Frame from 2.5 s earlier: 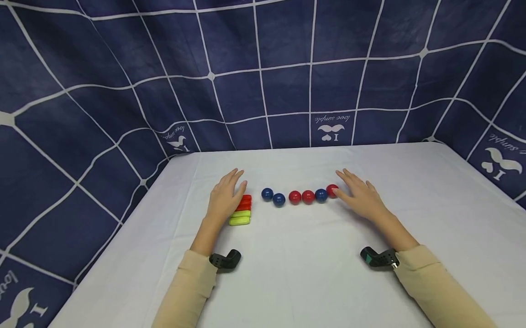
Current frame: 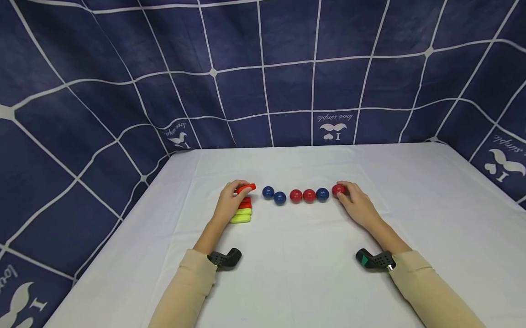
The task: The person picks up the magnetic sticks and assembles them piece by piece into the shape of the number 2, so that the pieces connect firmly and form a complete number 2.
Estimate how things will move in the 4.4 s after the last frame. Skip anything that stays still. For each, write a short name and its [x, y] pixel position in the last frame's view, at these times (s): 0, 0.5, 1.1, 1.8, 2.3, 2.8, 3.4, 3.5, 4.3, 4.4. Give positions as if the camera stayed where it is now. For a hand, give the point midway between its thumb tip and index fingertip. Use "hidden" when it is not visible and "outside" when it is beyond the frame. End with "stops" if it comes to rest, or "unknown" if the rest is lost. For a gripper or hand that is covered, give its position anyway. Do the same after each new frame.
red magnetic stick: [246, 189] [281, 196] [293, 206] [297, 209] stops
red magnetic ball: [339, 190] [339, 190] [338, 188] [320, 206] [317, 208] [317, 209] stops
left hand: [247, 187] [285, 196] [293, 207] [296, 209] stops
right hand: [337, 189] [338, 188] [338, 187] [315, 205] [313, 209] [310, 211] stops

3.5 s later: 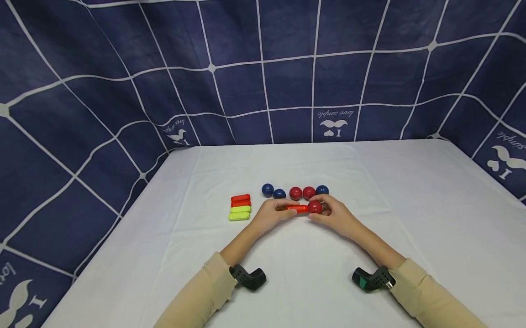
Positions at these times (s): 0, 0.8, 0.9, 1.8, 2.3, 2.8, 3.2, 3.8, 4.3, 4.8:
blue magnetic ball: [267, 190] [267, 190] [267, 190] [267, 190] [269, 190] [269, 190] [266, 190] [281, 195] [287, 210] [286, 208]
left hand: [296, 210] [296, 209] [296, 210] [276, 191] [267, 188] [265, 191] [264, 191] [279, 196] [285, 213] [285, 211]
right hand: [307, 210] [309, 211] [309, 211] [311, 210] [310, 210] [310, 210] [310, 210] [314, 207] stops

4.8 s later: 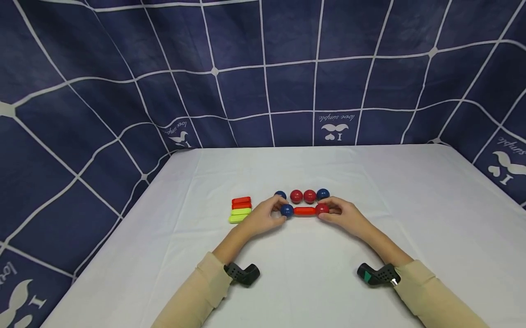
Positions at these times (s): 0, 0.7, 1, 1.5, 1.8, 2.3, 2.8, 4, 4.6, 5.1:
red magnetic stick: [241, 200] [241, 200] [241, 200] [241, 200] [241, 200] [243, 200] [245, 200] [251, 191] [281, 200] [305, 225]
left hand: [286, 214] [285, 215] [285, 215] [286, 213] [285, 212] [261, 192] [242, 197] [253, 190] [284, 201] [309, 222]

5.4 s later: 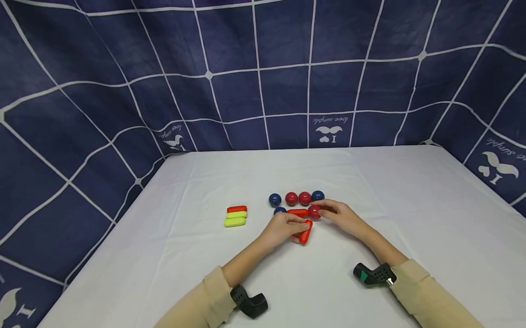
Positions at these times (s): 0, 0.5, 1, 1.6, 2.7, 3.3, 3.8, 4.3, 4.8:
red magnetic stick: [306, 232] [314, 231] stops
blue magnetic ball: [275, 200] [275, 200] [275, 200] [275, 200] [275, 199] [275, 198] [293, 200] [308, 237] [311, 246]
left hand: [308, 228] [314, 227] [316, 226] [316, 227] [275, 195] [275, 195] [296, 200] [311, 239] [314, 249]

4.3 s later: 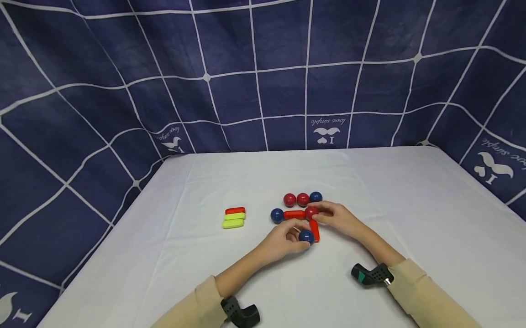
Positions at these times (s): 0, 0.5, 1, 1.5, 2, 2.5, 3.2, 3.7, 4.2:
blue magnetic ball: [306, 238] [309, 247] [314, 247] stops
left hand: [309, 240] [312, 250] [313, 252] [315, 250] [313, 250] [317, 250] [316, 252] [302, 229] [242, 202]

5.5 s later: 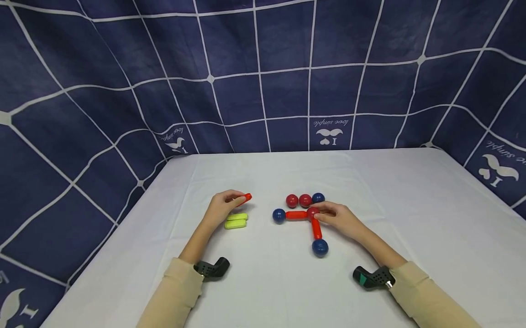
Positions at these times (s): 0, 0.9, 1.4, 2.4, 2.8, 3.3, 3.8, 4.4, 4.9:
red magnetic stick: [242, 200] [293, 231] [295, 247] [301, 248] stops
blue magnetic ball: [318, 198] [318, 198] [318, 198] [318, 198] [318, 198] [319, 196] [327, 185] stops
left hand: [242, 198] [294, 232] [296, 253] [303, 253] [303, 252] [303, 252] [304, 251] [302, 243] [291, 205]
right hand: [311, 213] [311, 213] [310, 213] [312, 213] [312, 213] [316, 208] [317, 243] [316, 249] [315, 249]

